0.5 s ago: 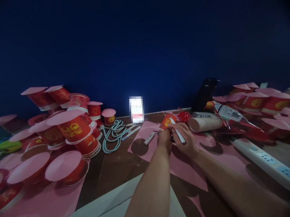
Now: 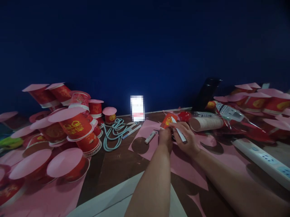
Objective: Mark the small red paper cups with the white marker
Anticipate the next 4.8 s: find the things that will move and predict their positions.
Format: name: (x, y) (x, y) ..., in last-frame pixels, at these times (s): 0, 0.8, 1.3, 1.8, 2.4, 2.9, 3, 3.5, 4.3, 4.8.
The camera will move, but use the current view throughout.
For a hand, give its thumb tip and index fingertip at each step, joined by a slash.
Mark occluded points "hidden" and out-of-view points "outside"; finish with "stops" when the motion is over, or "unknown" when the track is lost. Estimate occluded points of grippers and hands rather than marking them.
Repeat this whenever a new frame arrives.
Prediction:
white marker: (179, 132) (179, 132) (180, 131) (187, 130) stops
right hand: (175, 131)/(170, 124) (175, 131)/(170, 125) (177, 131)/(172, 123) (182, 127)/(177, 122) stops

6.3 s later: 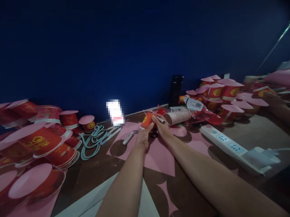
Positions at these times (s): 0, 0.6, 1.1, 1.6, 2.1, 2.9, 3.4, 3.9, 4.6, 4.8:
small red paper cup: (147, 121) (141, 121) (142, 121) (141, 122) (141, 122) (141, 122) (141, 123) (141, 123) (145, 124) (147, 123)
white marker: (159, 119) (153, 127) (153, 127) (154, 128) (154, 127) (154, 128) (153, 128) (153, 128) (155, 123) (157, 121)
left hand: (151, 122)/(151, 119) (141, 122)/(142, 120) (143, 122)/(144, 119) (142, 122)/(143, 118) (141, 122)/(141, 117) (137, 121)/(138, 117) (137, 121)/(139, 117) (136, 121)/(139, 117) (140, 121)/(144, 118) (145, 120)/(148, 119)
right hand: (154, 117)/(154, 115) (148, 125)/(144, 122) (148, 125)/(144, 120) (148, 125)/(145, 121) (149, 124)/(146, 120) (148, 124)/(146, 120) (147, 124)/(145, 120) (147, 125)/(145, 121) (148, 121)/(148, 119) (150, 119)/(150, 118)

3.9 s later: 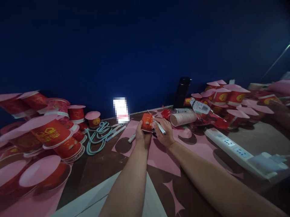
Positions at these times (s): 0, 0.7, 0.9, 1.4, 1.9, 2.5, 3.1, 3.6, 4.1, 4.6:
small red paper cup: (147, 122) (151, 124) (154, 122) (152, 119) (147, 118) (147, 118) (147, 119) (145, 119) stops
white marker: (160, 128) (162, 122) (163, 121) (163, 120) (158, 126) (157, 126) (157, 126) (159, 128) (156, 129) (159, 129)
left hand: (143, 120)/(145, 116) (147, 120)/(150, 118) (152, 119)/(155, 119) (159, 122)/(156, 119) (151, 123)/(150, 121) (151, 122)/(152, 122) (150, 122)/(149, 120) (145, 121)/(146, 118) unknown
right hand: (155, 124)/(153, 120) (155, 120)/(155, 119) (157, 118)/(157, 117) (158, 119)/(158, 114) (153, 125)/(150, 119) (152, 125)/(148, 120) (153, 125)/(149, 119) (153, 125)/(150, 120) (151, 129)/(149, 125) (154, 126)/(151, 121)

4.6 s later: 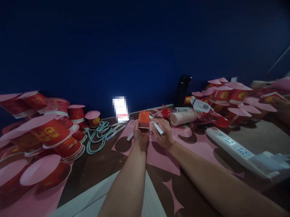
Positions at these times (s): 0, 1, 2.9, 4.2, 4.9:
white marker: (158, 128) (158, 127) (161, 122) (158, 123) (160, 124)
left hand: (138, 119)/(141, 117) (140, 119)/(143, 116) (150, 121)/(148, 118) (151, 122)/(149, 119) (146, 120)/(146, 116)
right hand: (153, 126)/(150, 121) (153, 125)/(151, 120) (157, 121)/(155, 112) (154, 123)/(151, 117) (156, 121)/(154, 116)

